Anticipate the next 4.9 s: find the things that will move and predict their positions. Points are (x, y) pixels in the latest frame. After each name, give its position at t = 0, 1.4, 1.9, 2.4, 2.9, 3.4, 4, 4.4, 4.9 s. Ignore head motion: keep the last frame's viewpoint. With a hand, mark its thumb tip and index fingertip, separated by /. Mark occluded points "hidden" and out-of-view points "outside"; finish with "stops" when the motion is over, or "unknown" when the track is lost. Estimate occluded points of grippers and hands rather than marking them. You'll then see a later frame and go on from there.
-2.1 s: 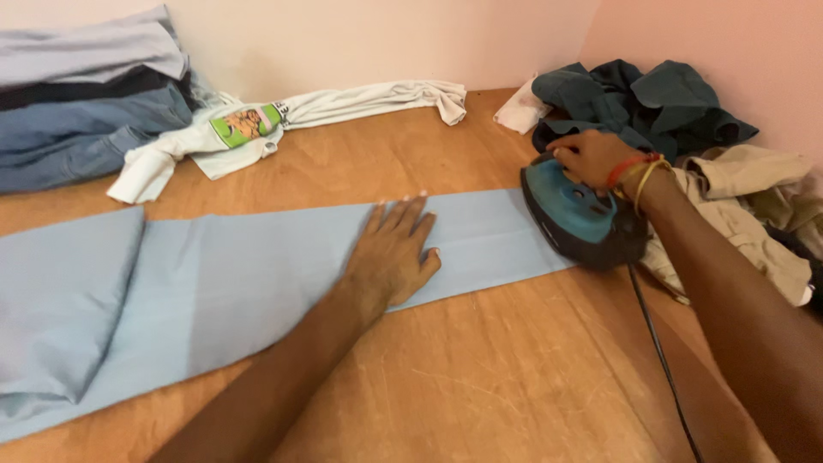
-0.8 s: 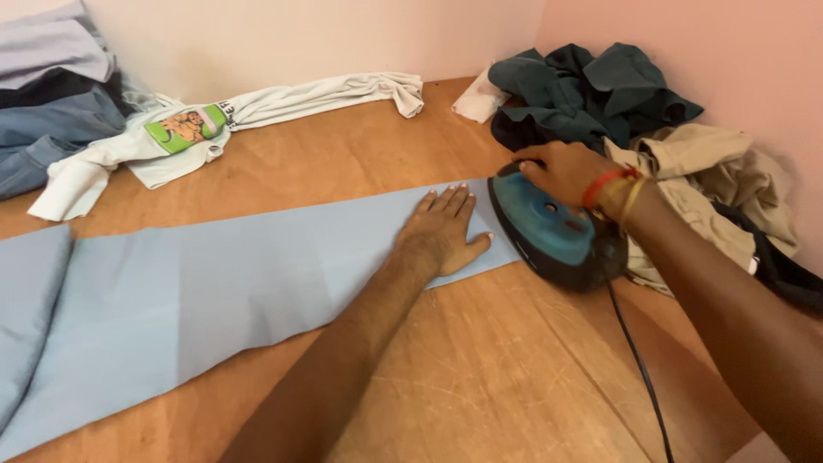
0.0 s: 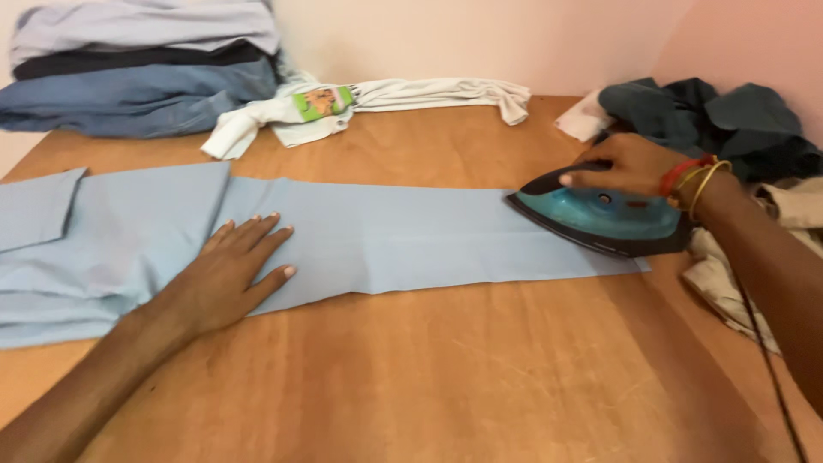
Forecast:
teal and black iron: (602, 213) (572, 216) (562, 220) (340, 236) (156, 286) (343, 259) (169, 285) (292, 264) (105, 331)
light blue trousers: (309, 238) (309, 238) (273, 251) (197, 270) (193, 253) (180, 268) (129, 270) stops
left hand: (288, 269)/(287, 228) (281, 286)/(273, 232) (207, 300)/(188, 271) (79, 237)/(88, 223) (80, 215)/(86, 206) (67, 317)/(86, 250) (83, 357)/(77, 248) outside outside
right hand: (562, 181)/(584, 176) (543, 185)/(557, 179) (528, 192)/(554, 189) (307, 221)/(331, 210) (89, 278)/(129, 246) (298, 247)/(318, 239) (86, 281)/(63, 267) (242, 258)/(227, 242) outside

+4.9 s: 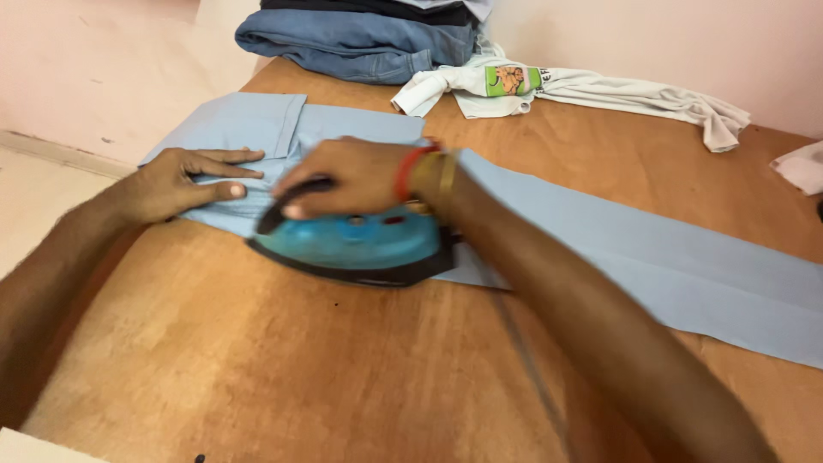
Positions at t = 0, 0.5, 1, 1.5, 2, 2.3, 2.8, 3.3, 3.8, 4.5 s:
teal and black iron: (352, 242) (383, 244) (418, 223) (385, 232) (508, 226) (415, 219) (586, 247) (640, 269) (430, 228) (640, 284)
light blue trousers: (418, 212) (418, 212) (418, 212) (418, 212) (418, 212) (417, 196) (427, 210) (432, 202) (419, 208) (425, 207)
left hand: (241, 195)/(256, 183) (239, 184)/(250, 179) (244, 184)/(258, 174) (243, 187)/(256, 178) (246, 185)/(258, 179) (249, 153)/(248, 175) (315, 153)/(322, 140) stops
right hand: (296, 215)/(280, 199) (319, 208)/(307, 190) (373, 192)/(360, 176) (330, 200)/(323, 185) (460, 192)/(445, 175) (365, 191)/(351, 174) (555, 214)/(540, 192) (609, 238)/(590, 216) (382, 202)/(364, 187) (607, 261)/(576, 235)

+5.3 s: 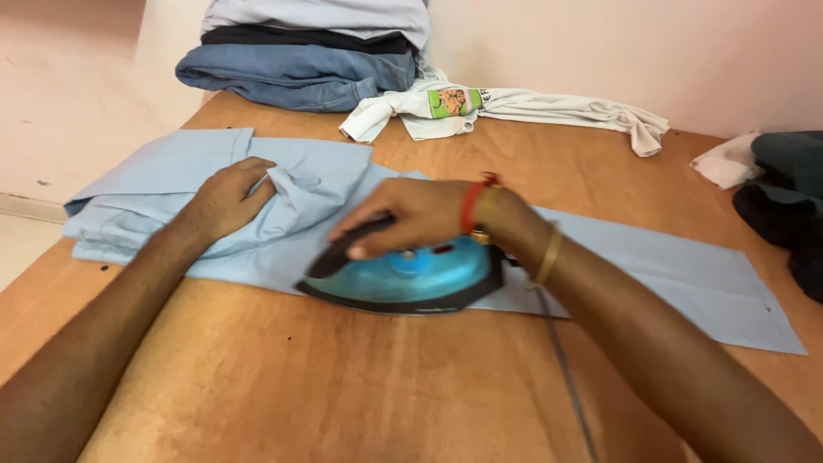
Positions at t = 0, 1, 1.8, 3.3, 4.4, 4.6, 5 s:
teal and black iron: (403, 271) (414, 245) (659, 275) (551, 282) (767, 303) (694, 289) (579, 277)
light blue trousers: (373, 238) (376, 231) (397, 234) (391, 233) (448, 236) stops
left hand: (270, 183)/(276, 170) (273, 183)/(276, 168) (278, 184)/(287, 177) (279, 185)/(286, 173) (488, 287)/(494, 240) (484, 284)/(491, 238) (467, 261)/(487, 234)
right hand: (365, 258)/(341, 245) (369, 218)/(357, 202) (631, 256)/(599, 232) (523, 262)/(493, 243) (735, 287)/(702, 258) (680, 280)/(629, 253) (554, 264)/(516, 247)

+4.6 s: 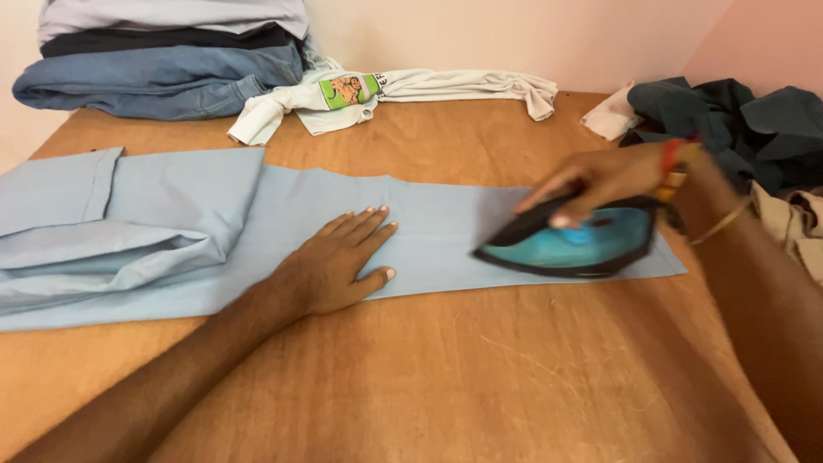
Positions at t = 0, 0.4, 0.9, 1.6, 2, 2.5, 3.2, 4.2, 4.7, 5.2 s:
teal and black iron: (572, 239) (466, 249) (638, 254) (512, 262) (613, 254) (412, 207) (529, 203) (598, 208) (403, 207) (431, 243)
left hand: (387, 271)/(390, 224) (366, 251)/(385, 220) (392, 280)/(390, 221) (396, 298)/(389, 219) (392, 273)/(384, 218) (370, 245)/(341, 178) (370, 246)/(336, 180) (342, 219)/(318, 173) (343, 224)/(299, 162) (328, 220)/(298, 174)
right hand: (557, 233)/(517, 215) (437, 241)/(406, 229) (618, 246)/(587, 231) (486, 244)/(472, 221) (575, 233)/(571, 208) (374, 173)/(399, 165) (494, 165)/(521, 157) (563, 172)/(589, 168) (360, 167)/(396, 164) (391, 202)/(428, 189)

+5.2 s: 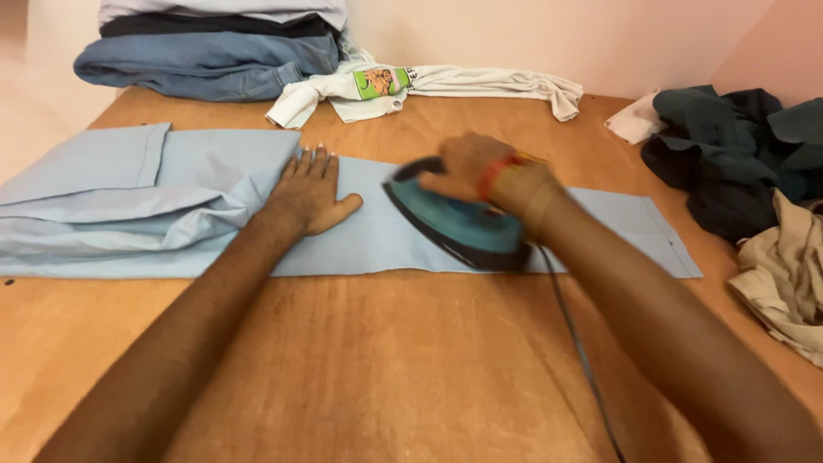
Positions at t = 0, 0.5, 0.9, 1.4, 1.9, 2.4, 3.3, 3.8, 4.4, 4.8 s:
teal and black iron: (458, 223) (434, 212) (401, 202) (438, 240) (425, 207) (483, 235) (348, 167) (344, 191) (315, 157) (348, 194)
light blue trousers: (343, 228) (343, 228) (343, 228) (343, 228) (343, 228) (338, 215) (271, 187) (267, 195) (266, 191) (255, 194)
left hand: (357, 198)/(330, 154) (353, 188)/(327, 146) (338, 178)/(322, 146) (337, 177)/(323, 150) (340, 180)/(325, 154) (278, 146)/(270, 136) (130, 174)/(32, 92) (191, 157)/(176, 160) (182, 163)/(176, 150) (174, 154)/(169, 157)
right hand: (423, 180)/(457, 171) (396, 168)/(388, 146) (362, 156)/(356, 137) (409, 194)/(403, 172) (385, 165)/(382, 142) (439, 201)/(424, 179) (299, 126)/(297, 112) (295, 154)/(289, 138) (265, 117)/(264, 103) (300, 157)/(292, 140)

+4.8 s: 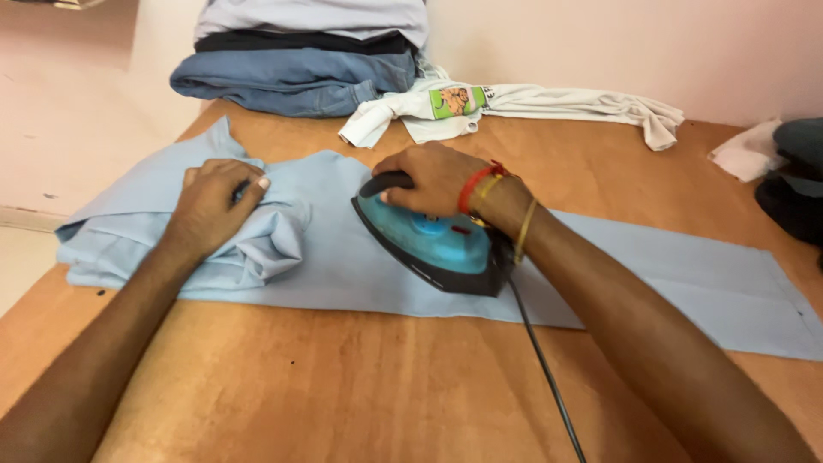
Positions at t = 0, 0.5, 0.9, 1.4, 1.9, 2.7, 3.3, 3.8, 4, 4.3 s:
teal and black iron: (432, 239) (389, 193) (447, 243) (430, 217) (415, 199) (398, 198) (527, 268) (454, 264) (560, 282) (763, 320)
light blue trousers: (347, 244) (351, 243) (361, 249) (361, 243) (365, 248) (363, 252) (389, 250) (408, 250) stops
left hand: (265, 186)/(260, 187) (248, 187)/(262, 174) (273, 180)/(289, 173) (276, 157)/(258, 165) (282, 165)/(257, 177) (246, 172)/(246, 184) (335, 214)/(346, 192) (324, 194)/(345, 193) (329, 199)/(348, 195) (330, 202)/(351, 194)
right hand: (389, 199)/(379, 179) (348, 150)/(346, 134) (406, 205)/(399, 183) (387, 180)/(381, 163) (376, 162)/(373, 146) (356, 160)/(359, 142) (484, 255)/(491, 232) (417, 260)/(420, 228) (522, 271)/(521, 237) (715, 271)/(747, 261)

